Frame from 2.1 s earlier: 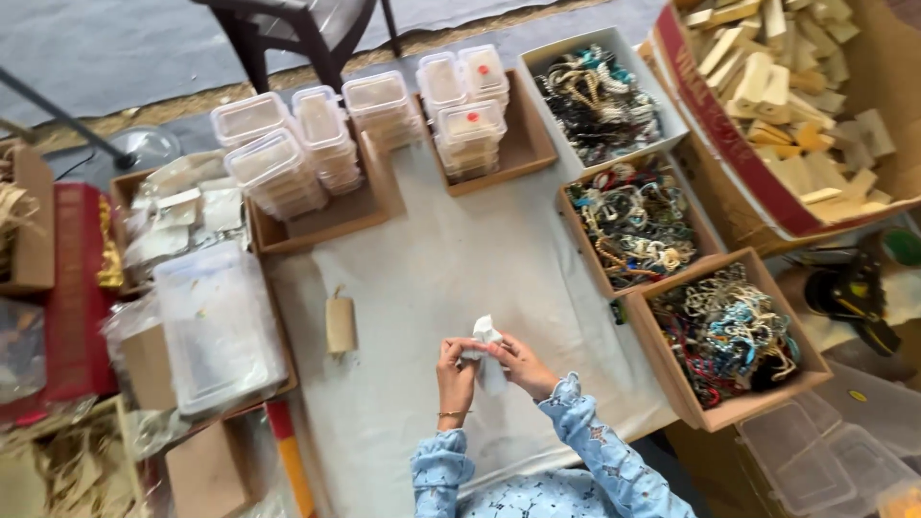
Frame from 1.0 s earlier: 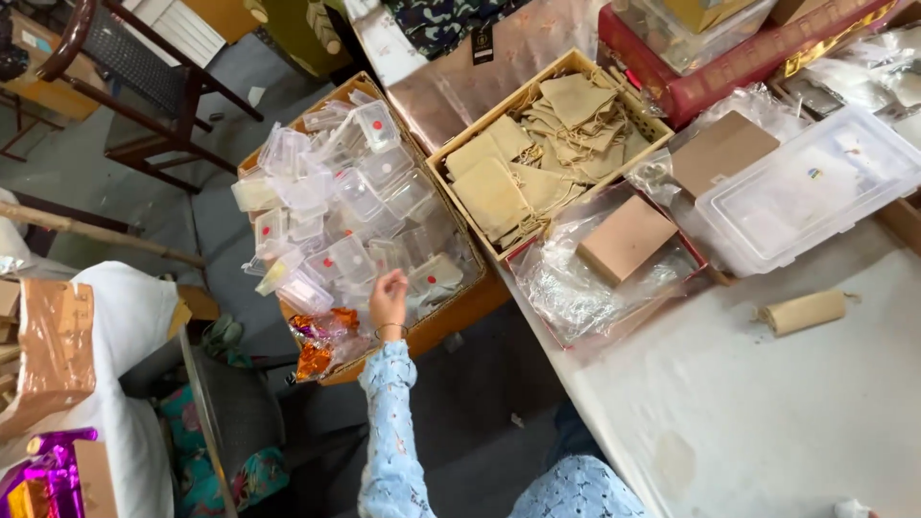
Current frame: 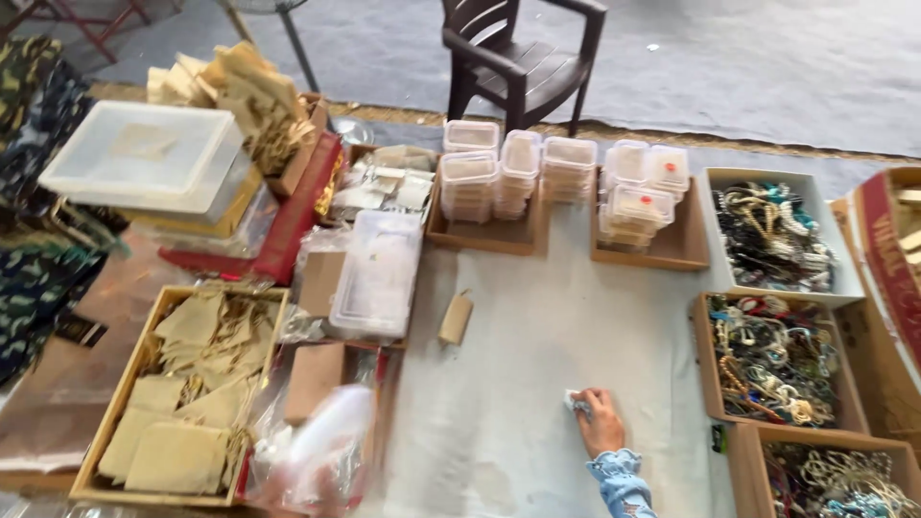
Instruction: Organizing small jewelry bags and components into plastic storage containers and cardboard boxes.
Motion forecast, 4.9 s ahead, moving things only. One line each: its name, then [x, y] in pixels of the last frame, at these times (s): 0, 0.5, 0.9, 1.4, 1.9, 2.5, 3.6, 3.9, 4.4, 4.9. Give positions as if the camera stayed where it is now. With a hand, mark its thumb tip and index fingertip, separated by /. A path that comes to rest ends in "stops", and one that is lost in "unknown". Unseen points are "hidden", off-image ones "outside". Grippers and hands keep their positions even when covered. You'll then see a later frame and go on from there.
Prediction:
white wiping cloth: [576, 401] [601, 394] [567, 392] [599, 381] [599, 378] [598, 397] [572, 371] [573, 377] [555, 380] [563, 375]
small clear plastic box with red sticker: [328, 436] [547, 392] [551, 389] [556, 379] [560, 372] [554, 379] [556, 368] [562, 368] stops
left hand: [375, 461]/[362, 450] [534, 387]/[514, 384] [544, 398]/[525, 380] [548, 398]/[547, 376] [554, 382]/[551, 366] [530, 349]/[520, 345] [550, 404]/[530, 354] [553, 406]/[537, 357] stops
right hand: [577, 409]/[576, 395] [597, 403]/[602, 389] [568, 406]/[564, 392] [583, 386]/[598, 372] [577, 381]/[601, 366] [577, 405]/[592, 380] [577, 385]/[570, 373] [571, 385]/[571, 372] [562, 393]/[551, 376] [569, 385]/[556, 371]

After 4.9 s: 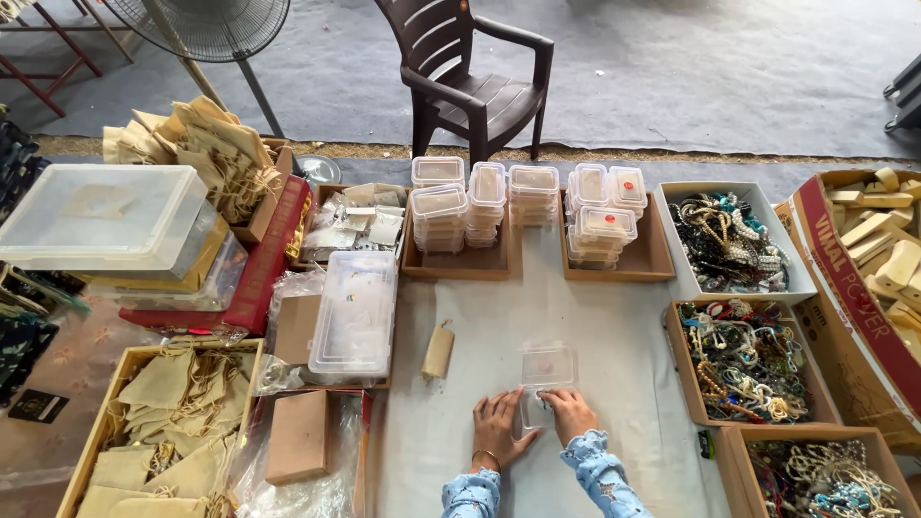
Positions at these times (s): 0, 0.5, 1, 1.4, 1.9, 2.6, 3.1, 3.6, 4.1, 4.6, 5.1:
right hand: [552, 408]/[538, 394] [560, 414]/[547, 406] [555, 406]/[540, 396] [554, 412]/[538, 399] [549, 420]/[531, 403] [549, 416]/[541, 399] [555, 421]/[540, 419] [556, 411]/[543, 398] [538, 416]/[525, 399] [542, 418]/[529, 412] [543, 414]/[536, 394]

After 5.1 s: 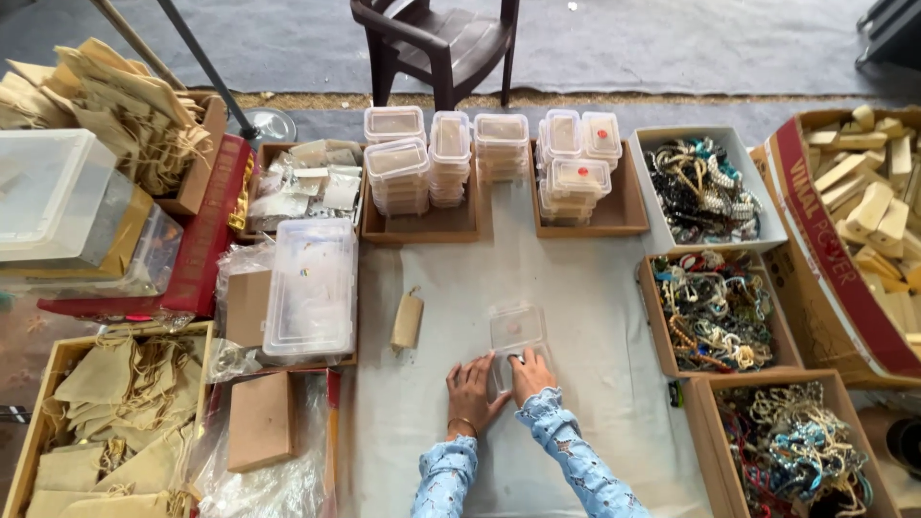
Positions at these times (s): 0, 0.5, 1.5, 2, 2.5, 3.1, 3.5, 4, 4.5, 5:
white wiping cloth: [517, 360] [532, 373] [508, 376] [503, 371] [512, 369] [522, 366] [505, 362] [513, 361] [521, 361] [504, 371]
right hand: [519, 379]/[511, 360] [533, 382]/[522, 382] [520, 387]/[504, 380] [512, 388]/[499, 376] [530, 374]/[530, 365] [523, 373]/[521, 366] [511, 382]/[505, 362] [528, 382]/[523, 381] [523, 370]/[518, 357] [508, 385]/[510, 371]

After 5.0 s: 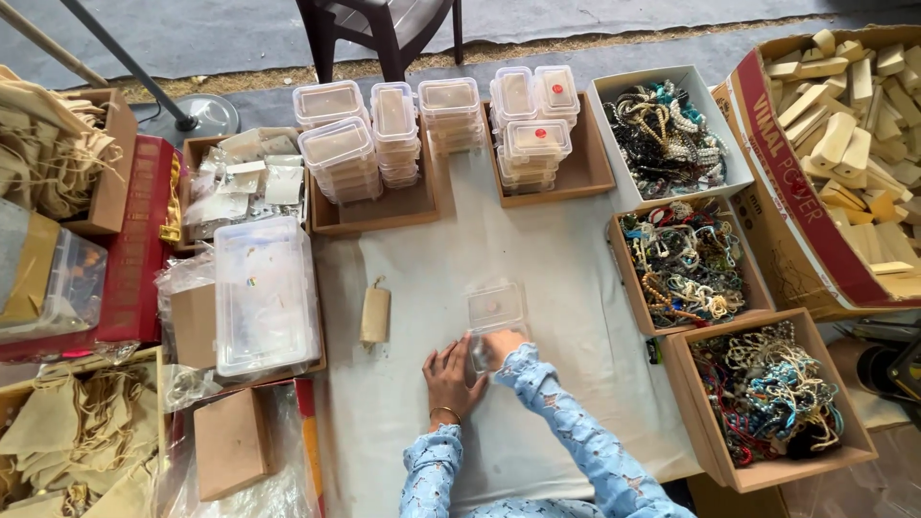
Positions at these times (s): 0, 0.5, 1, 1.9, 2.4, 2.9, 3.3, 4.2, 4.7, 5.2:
white wiping cloth: [482, 350] [497, 337] [527, 332] [586, 322] stops
folded beige drawstring pouch: [374, 314] [374, 314] [374, 314] [374, 314] [378, 308] [379, 316] [437, 335] [509, 350] [501, 356] [501, 355]
left hand: [485, 377]/[467, 333] [490, 373]/[466, 333] [491, 373]/[465, 332] [493, 393]/[466, 339] [388, 318]/[359, 306] [386, 328]/[363, 315] [432, 338]/[421, 327] [506, 351]/[506, 341] [480, 357]/[462, 344] [483, 360]/[480, 346]
right hand: [488, 362]/[489, 348] [502, 351]/[492, 339] [514, 352]/[502, 351] [499, 375]/[508, 337] [504, 375]/[510, 340] [502, 376]/[508, 342] [501, 374]/[509, 339] [524, 344]/[524, 331] [520, 346]/[521, 336] [522, 347]/[518, 337]

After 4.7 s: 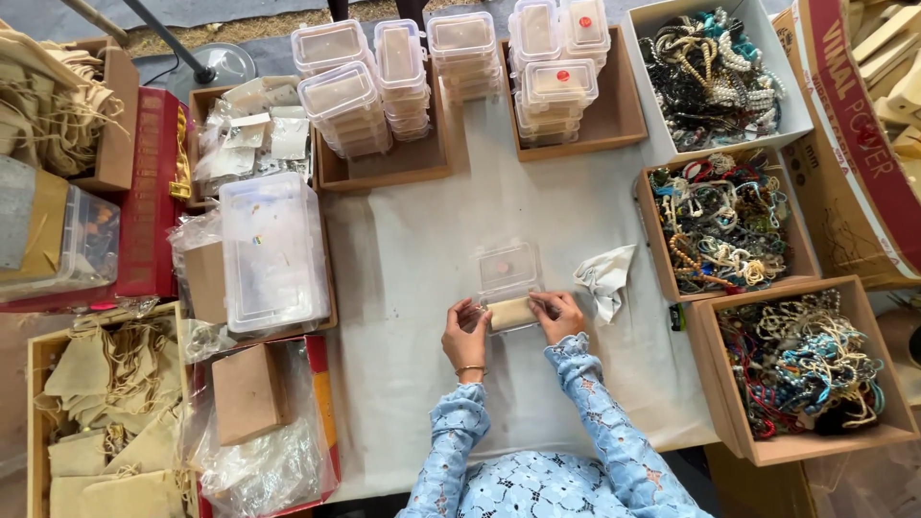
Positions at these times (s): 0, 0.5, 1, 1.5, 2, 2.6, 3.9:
small clear plastic box with red sticker: [511, 291] [511, 291] [510, 289] [507, 295] [509, 308] [511, 312] [514, 315]
left hand: [490, 313]/[471, 300] [491, 317]/[489, 302] [495, 316]/[473, 295] [492, 318]/[469, 290] [487, 316]/[478, 290] [492, 322]/[478, 294] [514, 337]/[483, 300]
right hand: [531, 302]/[533, 292] [534, 303]/[529, 293] [532, 300]/[546, 271] [533, 304]/[534, 266] [539, 304]/[533, 280] [536, 308]/[534, 284] [553, 305]/[560, 287]

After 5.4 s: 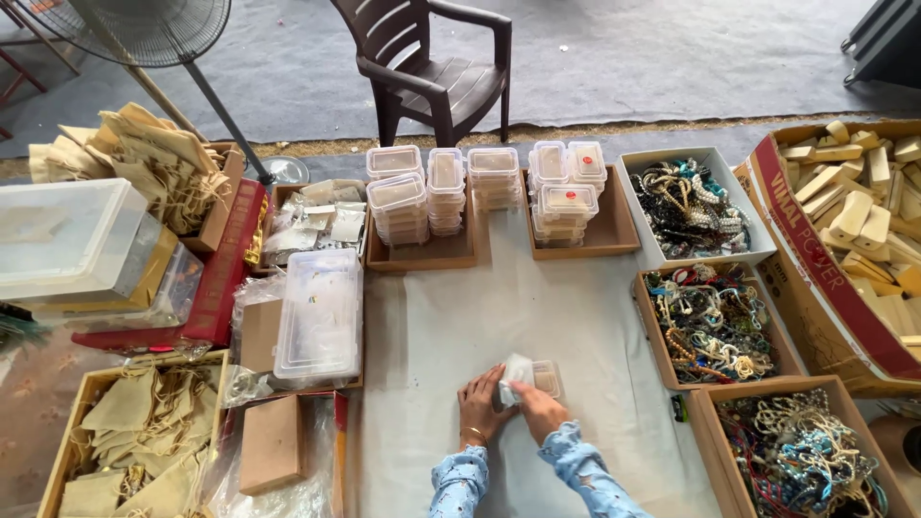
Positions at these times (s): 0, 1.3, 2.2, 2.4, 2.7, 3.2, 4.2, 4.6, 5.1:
white wiping cloth: [515, 377] [544, 369] [523, 377] [551, 366] [518, 371] [518, 373] [539, 365] [541, 374] [526, 378]
right hand: [527, 400]/[517, 377] [541, 388]/[532, 373] [529, 401]/[518, 386] [549, 385]/[537, 369] [519, 398]/[507, 378] [513, 400]/[508, 379] [534, 385]/[525, 370] [541, 392]/[530, 376] [531, 396]/[521, 382]

